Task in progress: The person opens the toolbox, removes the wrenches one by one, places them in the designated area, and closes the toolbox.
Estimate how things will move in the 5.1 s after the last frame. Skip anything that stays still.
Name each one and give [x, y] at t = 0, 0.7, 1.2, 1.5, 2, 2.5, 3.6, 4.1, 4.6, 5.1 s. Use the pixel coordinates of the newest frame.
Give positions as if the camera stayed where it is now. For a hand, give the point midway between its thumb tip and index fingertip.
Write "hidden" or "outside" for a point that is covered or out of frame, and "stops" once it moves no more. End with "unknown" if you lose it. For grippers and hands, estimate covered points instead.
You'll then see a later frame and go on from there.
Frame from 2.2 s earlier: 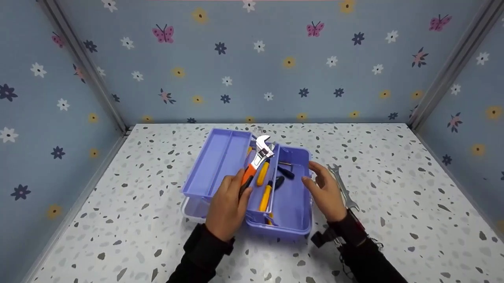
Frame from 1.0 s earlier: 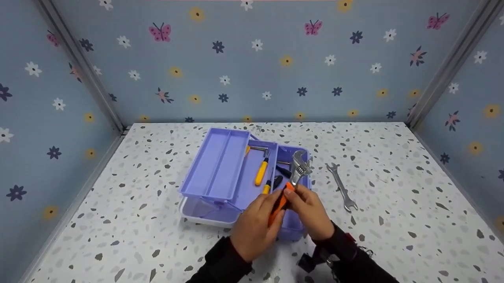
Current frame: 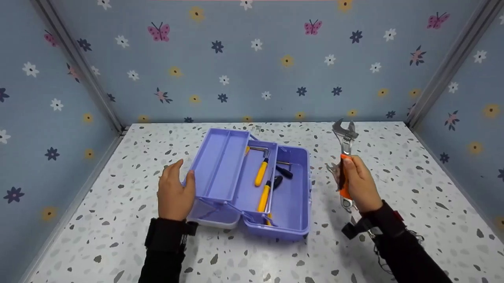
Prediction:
adjustable wrench with orange and black handle: [345, 165] [373, 170] [372, 180] [373, 181] stops
left hand: [182, 162] [184, 168] [184, 168] [184, 169] [184, 169] [184, 169] [184, 170] [184, 170] [182, 169] [174, 187]
right hand: [337, 159] [362, 162] [361, 172] [361, 175] [367, 177] [367, 182] [332, 158] [300, 173] [297, 177] [297, 177]

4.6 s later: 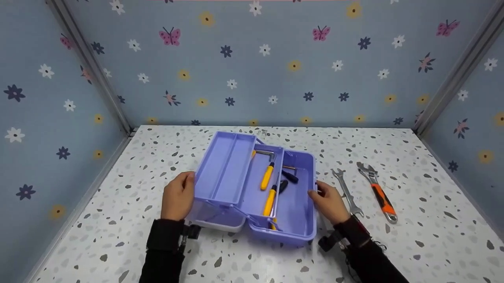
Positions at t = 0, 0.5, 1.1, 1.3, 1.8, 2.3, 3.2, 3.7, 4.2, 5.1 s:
purple toolbox with white lid: [259, 189] [259, 189] [259, 189] [259, 189] [262, 186] [263, 183] [275, 181] [280, 181] [283, 185] [285, 186]
left hand: [189, 171] [181, 189] [191, 197] [190, 193] [189, 181] [193, 167] [238, 165] [268, 176] [297, 197] [306, 207]

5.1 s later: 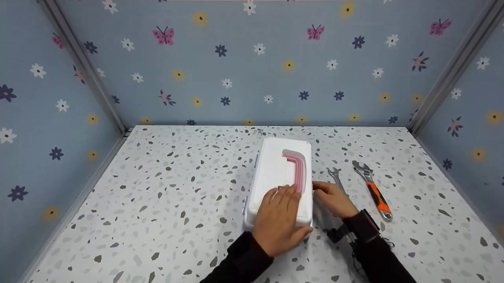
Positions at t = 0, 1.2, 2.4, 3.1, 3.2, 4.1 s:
right hand: [304, 182] [317, 186] [307, 177] [306, 181] stops

